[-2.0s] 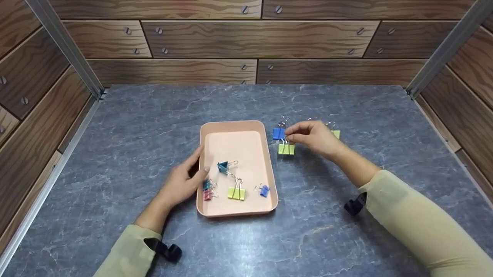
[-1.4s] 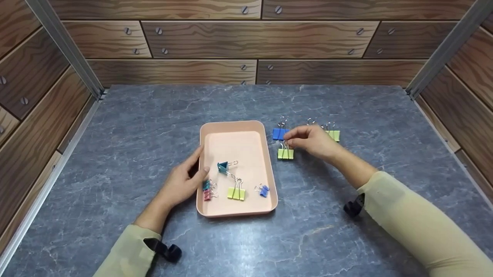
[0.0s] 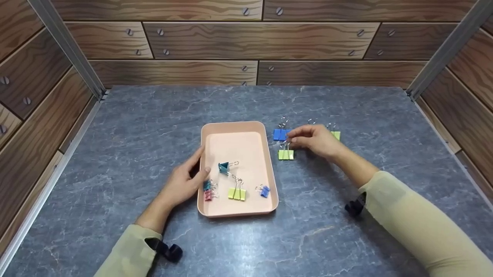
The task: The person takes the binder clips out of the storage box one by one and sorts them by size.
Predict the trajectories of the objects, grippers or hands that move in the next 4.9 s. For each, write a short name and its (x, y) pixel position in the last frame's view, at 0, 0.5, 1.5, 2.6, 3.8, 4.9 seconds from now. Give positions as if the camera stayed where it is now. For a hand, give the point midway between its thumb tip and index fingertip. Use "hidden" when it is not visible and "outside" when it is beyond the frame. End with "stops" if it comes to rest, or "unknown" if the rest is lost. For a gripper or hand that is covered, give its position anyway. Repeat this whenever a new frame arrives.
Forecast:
right hand: (296, 143) (299, 132) (259, 144) (241, 161) (241, 167) (243, 165)

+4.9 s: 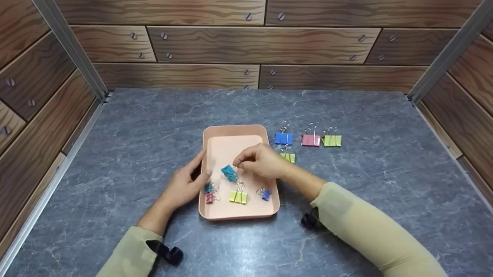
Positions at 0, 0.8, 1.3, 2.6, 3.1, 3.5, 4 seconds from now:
medium teal binder clip: (230, 173) (243, 163) (251, 157) (304, 148) (311, 154) stops
right hand: (245, 168) (253, 160) (262, 155) (313, 150) (319, 154) stops

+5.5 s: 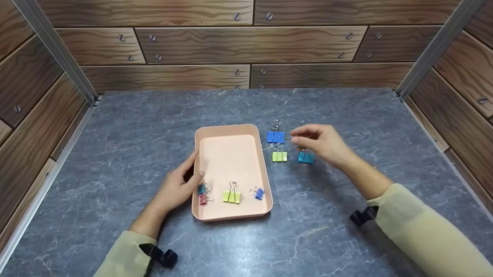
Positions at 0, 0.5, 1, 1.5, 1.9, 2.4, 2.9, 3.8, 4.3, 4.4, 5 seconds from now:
medium yellow-green binder clip: (232, 196) (232, 196) (232, 196) (232, 196) (232, 196) (231, 197) (233, 197) (234, 194) (237, 180) (241, 175) (285, 151)
right hand: (296, 142) (262, 159) (245, 171) (240, 181) (240, 184) (239, 187) (239, 187) (239, 184) (245, 171) (248, 166) (292, 143)

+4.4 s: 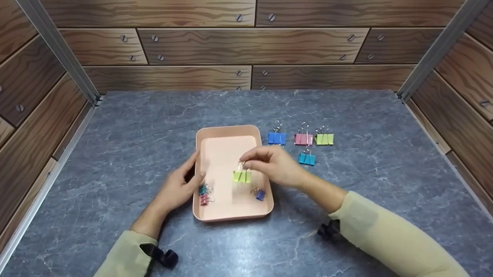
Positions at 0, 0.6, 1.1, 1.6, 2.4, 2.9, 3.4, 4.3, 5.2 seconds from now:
medium yellow-green binder clip: (242, 176) (286, 153) (314, 148) (327, 151) (331, 158) stops
right hand: (250, 167) (293, 144) (320, 140) (333, 142) (336, 149) (335, 150) (336, 150) (339, 136) (270, 152)

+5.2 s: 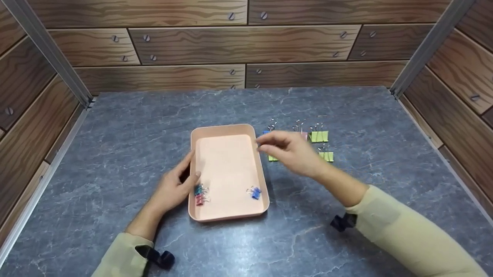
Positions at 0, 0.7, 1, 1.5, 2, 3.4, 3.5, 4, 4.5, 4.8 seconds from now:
small pink binder clip: (200, 200) (200, 200) (200, 200) (200, 200) (199, 200) (219, 184) (224, 182) (257, 169) (279, 168) (282, 171)
right hand: (264, 150) (225, 181) (220, 189) (214, 197) (212, 198) (232, 183) (236, 181) (265, 166) (285, 163) (286, 166)

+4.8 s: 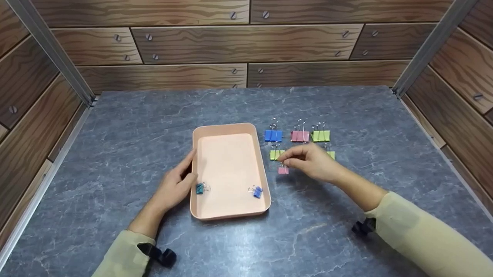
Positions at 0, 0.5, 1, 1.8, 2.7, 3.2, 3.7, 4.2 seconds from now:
right hand: (288, 165) (287, 170) (288, 172) (288, 174) (267, 165) (231, 178) (218, 183) (213, 186)

